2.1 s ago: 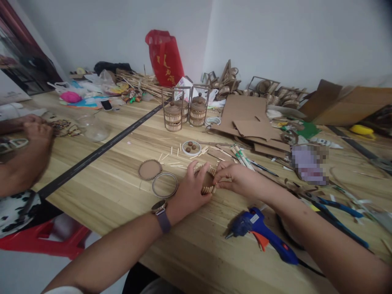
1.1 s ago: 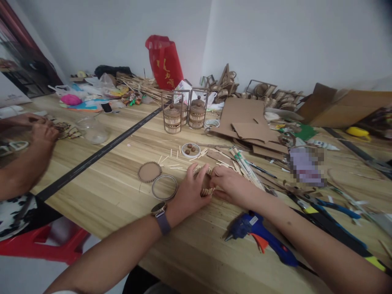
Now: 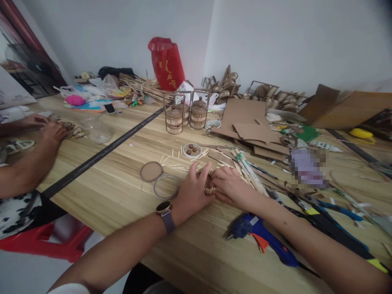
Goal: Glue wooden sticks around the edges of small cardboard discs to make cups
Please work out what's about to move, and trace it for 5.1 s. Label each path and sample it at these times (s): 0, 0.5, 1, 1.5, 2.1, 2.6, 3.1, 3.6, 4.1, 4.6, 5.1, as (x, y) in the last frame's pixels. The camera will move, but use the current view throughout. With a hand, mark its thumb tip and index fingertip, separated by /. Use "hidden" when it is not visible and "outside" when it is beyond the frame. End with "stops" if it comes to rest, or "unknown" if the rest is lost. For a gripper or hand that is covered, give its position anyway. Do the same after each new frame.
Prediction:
left hand: (213, 195)/(210, 164) (211, 193)/(210, 163) (209, 193)/(209, 164) (209, 196)/(207, 162) (207, 197)/(208, 164) (206, 203)/(211, 169) (208, 208)/(209, 170) (212, 215)/(209, 166) (214, 213)/(211, 167) (214, 207)/(208, 163) (215, 207)/(210, 164)
right hand: (215, 190)/(214, 190) (232, 191)/(229, 182) (272, 207)/(268, 203) (276, 206)/(273, 206) (283, 205)/(281, 204) (285, 203)/(286, 202) (295, 207)/(293, 208) (291, 218)/(288, 213) unknown

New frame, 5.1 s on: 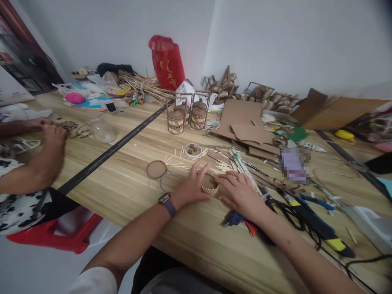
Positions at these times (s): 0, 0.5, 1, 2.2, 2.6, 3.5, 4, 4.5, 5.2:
round cup of wooden sticks: (209, 184) (209, 184) (206, 182) (218, 143) stops
brown cardboard disc: (156, 169) (156, 169) (156, 169) (156, 169) (156, 169) (157, 159) (225, 186) (233, 205) (234, 209)
blue hot glue gun: (244, 221) (244, 221) (244, 221) (244, 221) (249, 215) (266, 204) (278, 196) (274, 205) (270, 206)
left hand: (213, 200)/(210, 163) (211, 198)/(210, 162) (203, 175)/(201, 157) (206, 178)/(210, 181) (200, 175)/(200, 172) (159, 170)/(166, 148) (232, 201)/(231, 171) (241, 228)/(242, 191) (243, 234)/(242, 191)
right hand: (222, 193)/(215, 183) (216, 192)/(213, 181) (207, 190)/(207, 189) (225, 160)/(224, 158) (256, 218)/(252, 211) unknown

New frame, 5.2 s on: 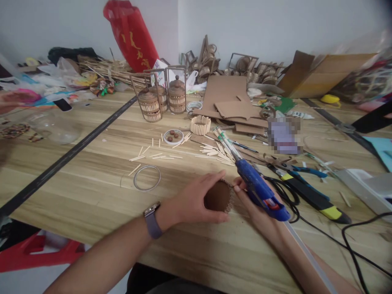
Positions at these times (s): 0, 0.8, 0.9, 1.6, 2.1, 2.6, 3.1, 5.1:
brown cardboard disc: (219, 198) (222, 201) (222, 201) (214, 185) (212, 184) (211, 184) (211, 185) (212, 189)
blue hot glue gun: (260, 188) (262, 185) (262, 185) (270, 189) (268, 190) (266, 191) (264, 192) (269, 178)
left hand: (231, 226)/(227, 175) (236, 230)/(238, 188) (236, 231)/(239, 188) (228, 207)/(222, 173) (228, 205)/(218, 166) (227, 204)/(217, 164) (226, 204)/(219, 166) (225, 209)/(220, 174)
right hand: (234, 187)/(239, 189) (236, 182)/(238, 187) (236, 182)/(237, 187) (252, 192)/(248, 194) (249, 196)/(248, 201) (245, 198)/(247, 199) (243, 197)/(249, 200) (258, 181)/(256, 195)

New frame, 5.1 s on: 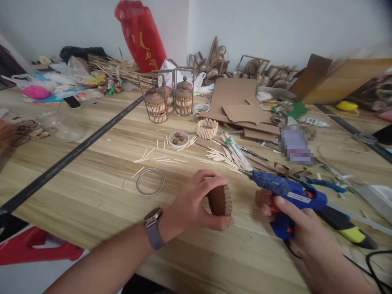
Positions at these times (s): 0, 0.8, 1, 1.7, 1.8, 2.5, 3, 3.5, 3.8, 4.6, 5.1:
brown cardboard disc: (220, 200) (213, 189) (212, 192) stops
blue hot glue gun: (288, 195) (280, 186) (275, 187) (269, 186) (268, 187) (265, 187) (265, 187) (264, 187) (267, 187) (257, 194) (257, 194)
left hand: (234, 224)/(230, 184) (217, 204)/(227, 182) (205, 205)/(231, 180) (213, 185)/(207, 162) (198, 168)/(192, 152) (137, 167)/(143, 163) (150, 148)/(148, 145) (189, 162)/(190, 164) (174, 175)/(176, 167) (197, 183)/(206, 173) (164, 147)/(170, 139)
right hand: (271, 194)/(267, 209) (265, 185)/(261, 194) (260, 186)/(257, 194) (253, 184)/(254, 192) (253, 184)/(253, 192) (250, 189)/(250, 191) (249, 188)/(247, 194) (249, 189)/(246, 194) (249, 187)/(245, 193) (241, 197)/(231, 189) (240, 197)/(231, 193)

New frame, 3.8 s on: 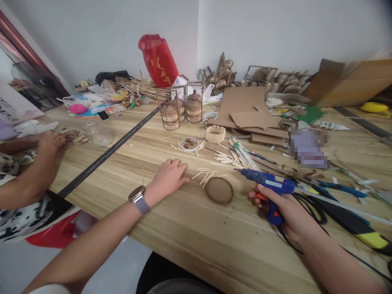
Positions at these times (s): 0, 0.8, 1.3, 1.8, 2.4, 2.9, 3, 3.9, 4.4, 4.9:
blue hot glue gun: (271, 185) (262, 191) (261, 191) (260, 191) (259, 192) stops
white ring dish with brown beads: (189, 144) (189, 144) (189, 144) (189, 144) (189, 144) (190, 144) (188, 143) (182, 139) stops
left hand: (186, 175)/(188, 168) (207, 183)/(215, 174) (177, 151)/(182, 144) (182, 149)/(184, 139) (182, 156)/(183, 159) (189, 149)/(190, 152) (186, 148)/(187, 151) (212, 148)/(211, 151) unknown
right hand: (254, 185)/(252, 192) (246, 193)/(239, 188) (245, 193)/(238, 191) (246, 192)/(237, 191) (245, 193)/(238, 194) stops

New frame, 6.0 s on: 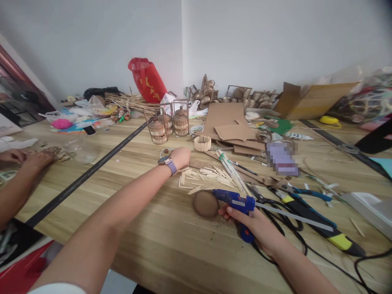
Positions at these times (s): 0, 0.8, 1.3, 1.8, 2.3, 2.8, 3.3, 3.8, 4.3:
blue hot glue gun: (237, 203) (236, 204) (241, 202) (267, 193) (270, 191) (265, 192) (262, 190) stops
bunch of short wooden sticks: (208, 175) (216, 173) (217, 177) (221, 179) (216, 177) (206, 178) (202, 177) (204, 174) (204, 174)
left hand: (192, 162)/(191, 156) (214, 167)/(224, 170) (217, 171)/(227, 175) (221, 174)/(228, 178) (234, 185)/(230, 181) (205, 173)/(202, 170) (197, 187)/(194, 167) (225, 231)/(225, 198) (209, 208)/(214, 192)
right hand: (226, 208)/(222, 209) (226, 208)/(222, 208) (229, 205)/(225, 207) (252, 187)/(253, 189) (253, 186)/(255, 189) (251, 187)/(251, 189) (247, 189)/(248, 189) stops

